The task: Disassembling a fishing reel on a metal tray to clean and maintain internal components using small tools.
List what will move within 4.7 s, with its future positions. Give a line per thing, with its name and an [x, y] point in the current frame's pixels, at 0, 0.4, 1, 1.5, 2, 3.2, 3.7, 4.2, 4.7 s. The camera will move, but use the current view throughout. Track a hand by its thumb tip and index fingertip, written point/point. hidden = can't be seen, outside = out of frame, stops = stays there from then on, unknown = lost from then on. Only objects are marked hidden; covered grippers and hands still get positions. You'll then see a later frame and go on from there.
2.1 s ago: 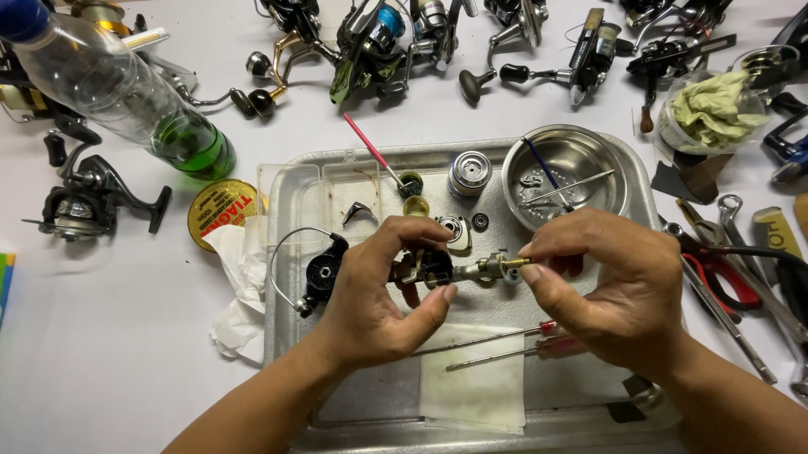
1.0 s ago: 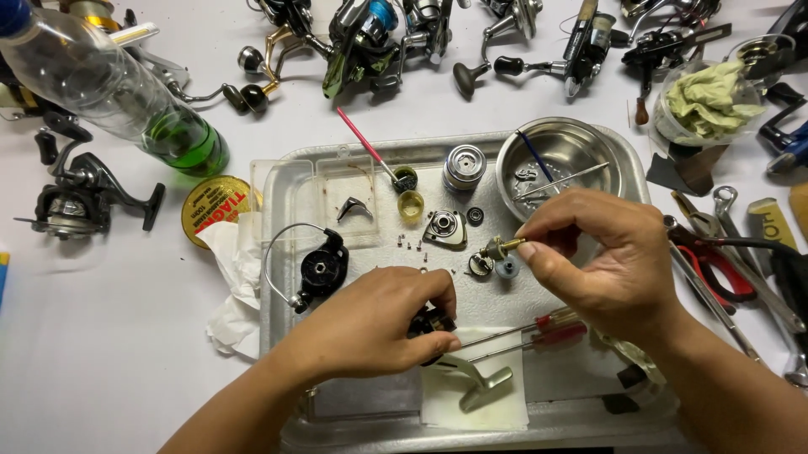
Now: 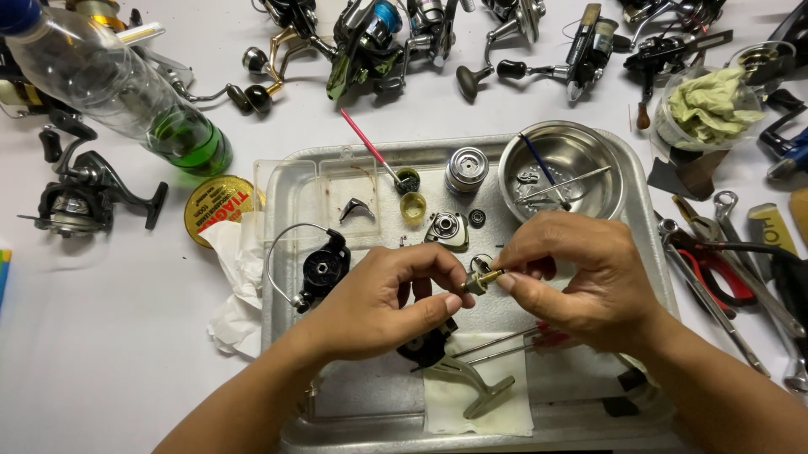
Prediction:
brass pinion gear shaft: [484, 279] [483, 279] [480, 277] [479, 280] [478, 282] [421, 210] [443, 224] [469, 254] [552, 189]
small metal bearing collar: [477, 282] [475, 283] [472, 279] [476, 281] [486, 282] [440, 262] [433, 267] stops
left hand: [455, 299]/[463, 291] [459, 299]/[462, 289] [461, 293]/[458, 288] [461, 291]/[460, 286] [461, 291]/[460, 286] [396, 228]/[396, 222] [414, 241]/[412, 245] [440, 266]/[440, 261] [428, 253]/[430, 232]
right hand: [498, 277]/[500, 272] [496, 277]/[499, 272] [495, 277]/[497, 270] [474, 297]/[476, 264] [482, 292]/[485, 266] [439, 270]/[448, 253] [512, 216]/[501, 190] [485, 260]/[484, 248] [575, 188]/[579, 173]

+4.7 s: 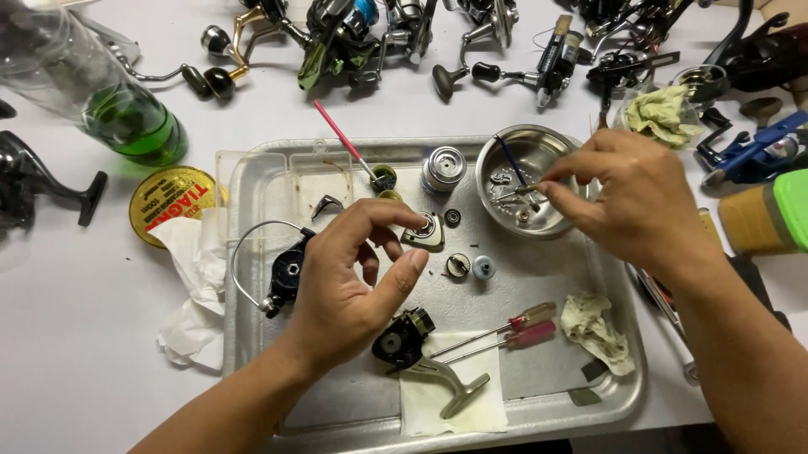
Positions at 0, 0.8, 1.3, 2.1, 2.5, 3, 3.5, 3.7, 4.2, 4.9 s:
black reel body with silver foot: [409, 346] [409, 346] [409, 346] [409, 346] [409, 346] [404, 335] [296, 357] [282, 355] [329, 380] [329, 380]
brass pinion gear shaft: [525, 190] [514, 216] stops
round silver and black drag knob: [458, 265] [458, 265] [449, 270] [364, 234] stops
left hand: [419, 253]/[420, 232] [404, 247]/[408, 240] [365, 232]/[352, 215] [267, 220]/[237, 203] [172, 206]/[103, 208] [161, 203]/[83, 199] [149, 194]/[75, 192] [163, 193]/[98, 194] [236, 227]/[224, 223] [326, 248]/[342, 260]
right hand: [548, 191]/[552, 176] [504, 273]/[505, 253] [446, 265]/[478, 260] [367, 220]/[391, 229] [430, 369]/[462, 346] [425, 367]/[438, 358] [332, 382]/[350, 376] [314, 385]/[332, 376] [474, 253]/[484, 245] [479, 286]/[484, 256]

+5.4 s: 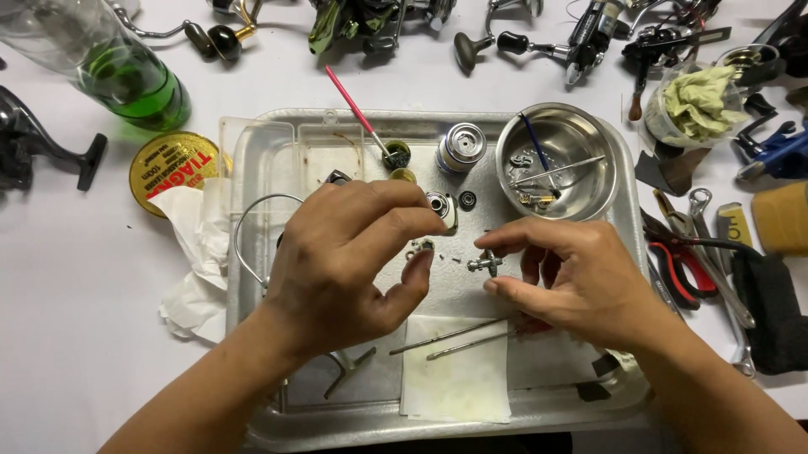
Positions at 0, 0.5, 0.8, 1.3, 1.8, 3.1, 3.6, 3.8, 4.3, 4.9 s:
silver reel side cover: [441, 209] [441, 209] [441, 209] [435, 207] [494, 310] [443, 202] stops
left hand: [422, 244]/[438, 229] [381, 207]/[392, 195] [355, 202]/[362, 182] [347, 205]/[361, 191] [360, 209]/[366, 192] [375, 217]/[386, 211] [451, 262]/[461, 263] [458, 260]/[455, 261] [465, 272]/[459, 257] [462, 261]/[453, 258]
right hand: [488, 288]/[480, 248] [494, 282]/[490, 253] [464, 256]/[476, 228] [441, 223]/[428, 188] [528, 309]/[467, 284] [491, 220]/[492, 212] [506, 268]/[509, 257] [503, 264]/[511, 256] [498, 275]/[495, 273] [498, 273]/[495, 270]

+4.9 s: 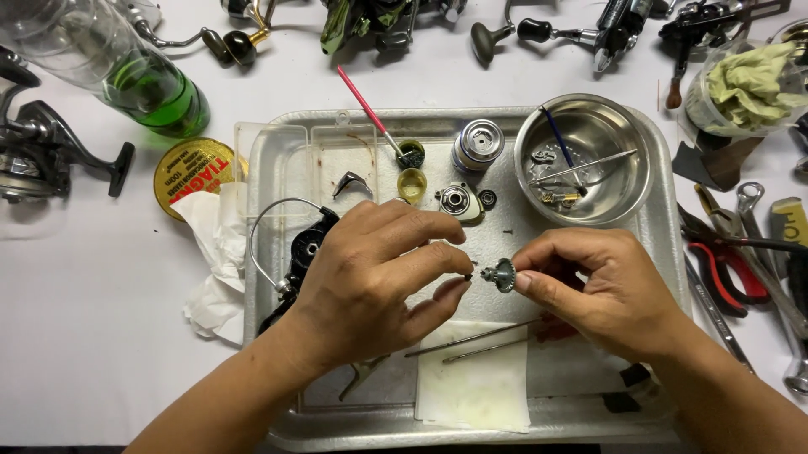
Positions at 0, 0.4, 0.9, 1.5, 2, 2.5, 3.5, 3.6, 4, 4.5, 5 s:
grey drive gear with shaft: [501, 275] [506, 271] [503, 266] [495, 265] [495, 270] hidden hidden hidden hidden [495, 271] [497, 293]
tiny dark bushing: [468, 276] [459, 269] [446, 257] [389, 241] [402, 252] [385, 231] [433, 266] [448, 281] [466, 294] [471, 265] hidden
left hand: [472, 270]/[462, 266] [462, 264]/[452, 264] [440, 252]/[436, 251] [387, 245]/[379, 240] [404, 257]/[399, 246] [383, 235]/[380, 229] [431, 280]/[423, 272] [448, 291]/[439, 282] [471, 301]/[461, 292] [474, 273]/[478, 263] [483, 298]/[486, 285]
right hand: [514, 279]/[511, 275] [518, 277]/[515, 271] [517, 273]/[518, 266] [510, 270]/[514, 261] [511, 277]/[518, 263] [473, 288]/[473, 281] [469, 307]/[472, 308] [473, 309]/[475, 310] [477, 304]/[476, 289] [497, 285]/[497, 260] [491, 311]/[512, 281]

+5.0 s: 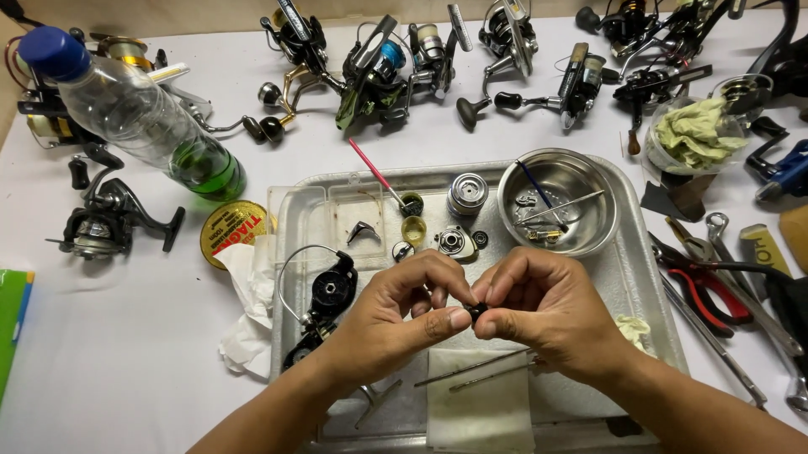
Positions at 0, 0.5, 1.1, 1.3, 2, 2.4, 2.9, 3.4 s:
grey drive gear with shaft: [478, 311] [477, 311] [477, 309] [477, 308] [476, 306] [478, 302] [480, 298] [474, 287]
left hand: [467, 316]/[468, 305] [469, 320]/[470, 306] [467, 311]/[469, 301] [467, 310]/[469, 300] [467, 305]/[470, 298] [467, 303]/[467, 297] [469, 300]/[470, 293] [459, 286]/[459, 280]
right hand: [478, 329]/[494, 304] [475, 328]/[493, 306] [480, 324]/[496, 302] [480, 323]/[496, 300] [482, 321]/[496, 297] [472, 329]/[499, 308] [483, 314]/[496, 299] [489, 292]/[474, 268]

